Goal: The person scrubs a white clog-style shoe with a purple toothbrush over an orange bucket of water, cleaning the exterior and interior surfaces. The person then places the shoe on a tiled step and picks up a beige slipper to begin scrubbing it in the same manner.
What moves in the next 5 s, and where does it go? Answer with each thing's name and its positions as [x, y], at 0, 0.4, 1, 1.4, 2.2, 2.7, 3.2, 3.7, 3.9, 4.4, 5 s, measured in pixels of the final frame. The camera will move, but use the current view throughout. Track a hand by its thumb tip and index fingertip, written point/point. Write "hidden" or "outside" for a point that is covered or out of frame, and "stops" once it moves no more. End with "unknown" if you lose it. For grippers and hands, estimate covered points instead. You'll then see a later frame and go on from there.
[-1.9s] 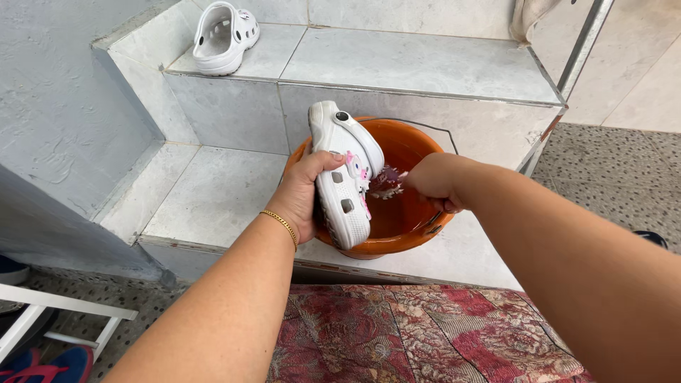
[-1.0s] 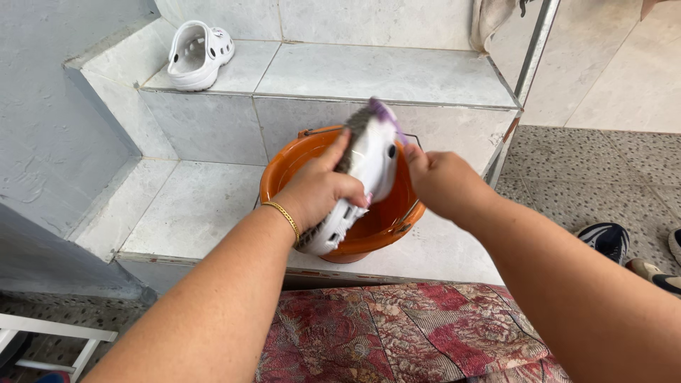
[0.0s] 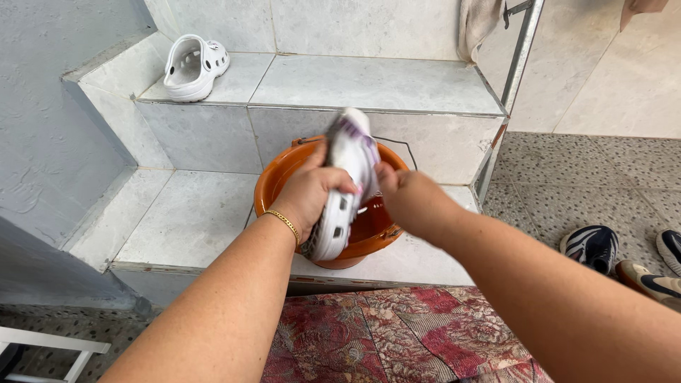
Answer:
white clog with pink charms: [347, 179] [341, 178] [328, 160] [328, 159] [329, 162] [342, 163] [334, 155] [319, 149] [334, 151] [329, 148] [313, 126]
purple toothbrush: [373, 155] [374, 164] [353, 186] [353, 185] [347, 180] [364, 151] [363, 150] [342, 175] [373, 143] [356, 156] [377, 141]
left hand: [344, 182]/[334, 138] [341, 176]/[331, 130] [330, 187]/[314, 126] [332, 184]/[314, 128] [331, 186]/[314, 130] [336, 192]/[332, 131] [335, 178]/[316, 123] [323, 170]/[303, 120] [333, 177]/[315, 115] [331, 177]/[312, 115] [337, 147]/[272, 124]
right hand: [375, 173]/[384, 214] [379, 178]/[392, 218] [360, 197]/[369, 229] [361, 192]/[372, 226] [358, 183]/[365, 214] [364, 170]/[378, 209] [363, 167]/[374, 201] [353, 182]/[361, 204] [370, 157]/[379, 192] [365, 166]/[373, 197] [351, 153]/[344, 150]

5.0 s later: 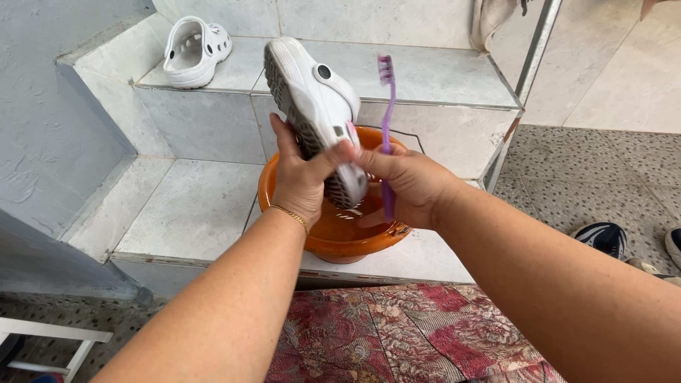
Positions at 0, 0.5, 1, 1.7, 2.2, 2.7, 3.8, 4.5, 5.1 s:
white clog with pink charms: [319, 117] [287, 151] [282, 148] [276, 154] [282, 151] [268, 145] [297, 139] [349, 168] [350, 167]
purple toothbrush: [386, 133] [374, 164] [352, 198] [346, 176] [360, 164] [351, 167] [372, 188] [370, 175] [390, 168]
left hand: [345, 139]/[277, 114] [312, 158]/[294, 140] [313, 158]/[279, 146] [305, 146]/[281, 144] [301, 147]/[294, 140] [303, 145]/[292, 134] [320, 176]/[319, 145] [335, 179]/[357, 163] [337, 177]/[358, 163]
right hand: [359, 145]/[351, 142] [371, 180]/[375, 183] [353, 199]/[370, 214] [350, 185]/[356, 214] [357, 175]/[361, 206] [352, 180]/[360, 210] [371, 198]/[383, 233] [379, 188]/[396, 207] [398, 176]/[414, 197]

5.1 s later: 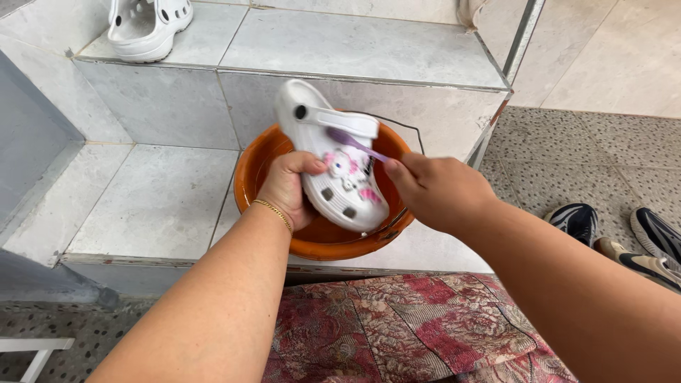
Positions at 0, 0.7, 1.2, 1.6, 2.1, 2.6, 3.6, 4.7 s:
white clog with pink charms: [332, 154] [279, 125] [297, 131] [284, 129] [316, 142] [324, 136] [353, 149] [337, 158]
purple toothbrush: [376, 155] [371, 170] [369, 157] [401, 177] [406, 159] [405, 84] [407, 114] [402, 138]
left hand: [317, 165]/[339, 149] [316, 153]/[300, 125] [328, 173]/[323, 135] [306, 146]/[306, 127] [253, 115]/[327, 120] [308, 138]/[328, 142] [362, 169]/[341, 118] [314, 142]/[348, 163]
right hand: [385, 165]/[400, 186] [381, 176]/[386, 202] [367, 171]/[378, 201] [406, 183]/[428, 227] [406, 171]/[410, 192] [363, 138]/[395, 131] [412, 129]/[419, 160] [412, 143]/[418, 160]

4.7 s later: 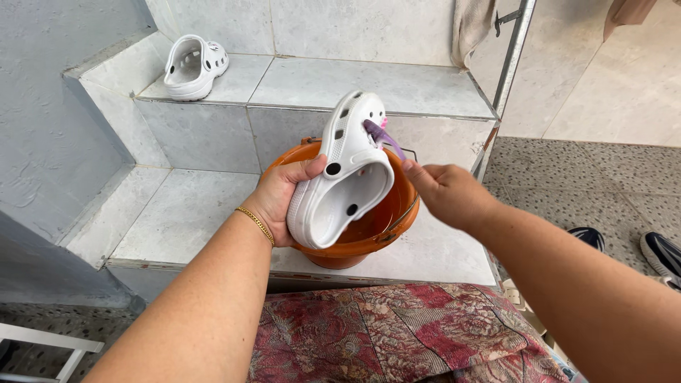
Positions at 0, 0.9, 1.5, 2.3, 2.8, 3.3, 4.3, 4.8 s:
white clog with pink charms: [343, 168] [328, 134] [336, 169] [344, 186] [343, 197] [337, 181] [344, 180] [327, 155]
purple toothbrush: [400, 154] [375, 118] [373, 122] [393, 143] [386, 144] [374, 155] [365, 150] [391, 116]
left hand: [323, 154]/[353, 174] [341, 128]/[320, 98] [369, 153]/[343, 120] [347, 171]/[334, 146] [346, 182]/[336, 177] [343, 162]/[328, 138] [345, 159]/[325, 122] [327, 122]/[326, 81]
right hand: [407, 157]/[416, 174] [383, 127]/[381, 171] [384, 125]/[377, 170] [398, 157]/[390, 189] [390, 159]/[384, 187] [381, 162]/[378, 189] [369, 159]/[365, 186] [385, 134]/[384, 160]

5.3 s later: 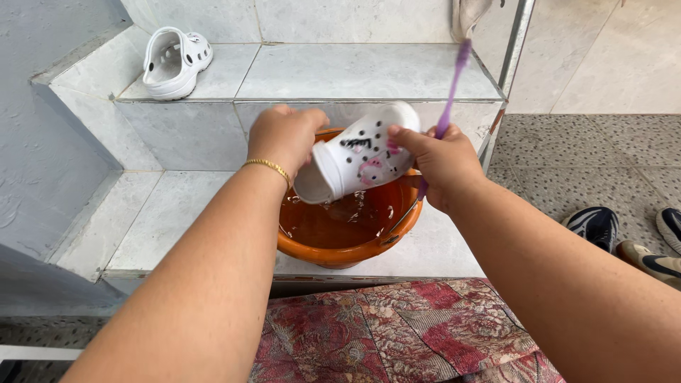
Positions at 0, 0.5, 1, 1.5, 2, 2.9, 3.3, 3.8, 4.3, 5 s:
white clog with pink charms: [354, 155] [323, 148] [260, 163] [259, 161] [253, 159] [250, 159] [246, 158] [256, 160] [286, 172] [263, 163]
purple toothbrush: [445, 117] [404, 161] [356, 171] [343, 162] [337, 159] [335, 160] [338, 175] [358, 188] [361, 178] [332, 179]
left hand: [325, 122]/[311, 124] [351, 187]/[315, 152] [300, 188]/[260, 162] [302, 185]/[253, 158] [300, 180]/[254, 158] [297, 179]/[252, 160] [290, 173]/[247, 157] [301, 189]/[263, 163] [306, 201]/[305, 190] [307, 195]/[270, 167]
right hand: [393, 128]/[418, 132] [385, 150]/[376, 169] [359, 179]/[363, 194] [344, 168]/[355, 179] [339, 168]/[345, 176] [340, 170]/[349, 182] [345, 184]/[352, 188] [371, 193]/[382, 201] [362, 185]/[367, 199] [343, 198]/[346, 195]

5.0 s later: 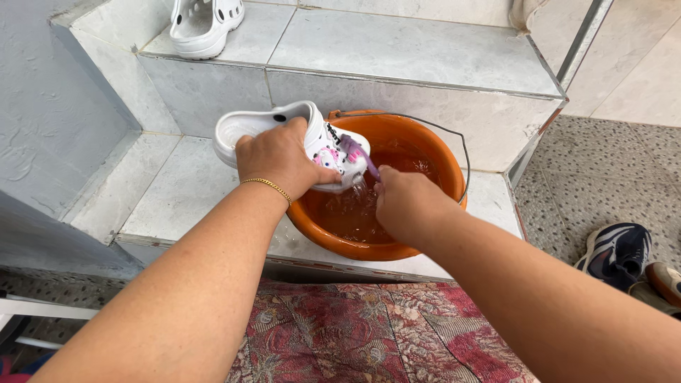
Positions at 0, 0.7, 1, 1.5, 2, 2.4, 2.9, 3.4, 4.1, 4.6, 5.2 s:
purple toothbrush: [371, 168] [346, 145] [358, 152] [354, 172] [336, 162] [356, 165] [380, 152] [381, 153] [356, 156] [383, 157] [359, 162]
left hand: [343, 184]/[305, 148] [338, 188]/[311, 156] [339, 186]/[307, 156] [346, 182]/[293, 137] [338, 171]/[271, 127] [325, 199]/[282, 130] [335, 196]/[281, 127] [336, 195]/[285, 128] [325, 195]/[312, 164] [324, 191]/[313, 171] [322, 194]/[315, 176]
right hand: [382, 190]/[384, 187] [363, 165]/[362, 168] [370, 171]/[371, 174] [366, 199]/[370, 176] [355, 181]/[348, 164] [370, 207]/[364, 196] [389, 180]/[389, 156] [397, 183]/[395, 150] [374, 179]/[364, 173] [387, 178]/[381, 169] [375, 186]/[367, 171]

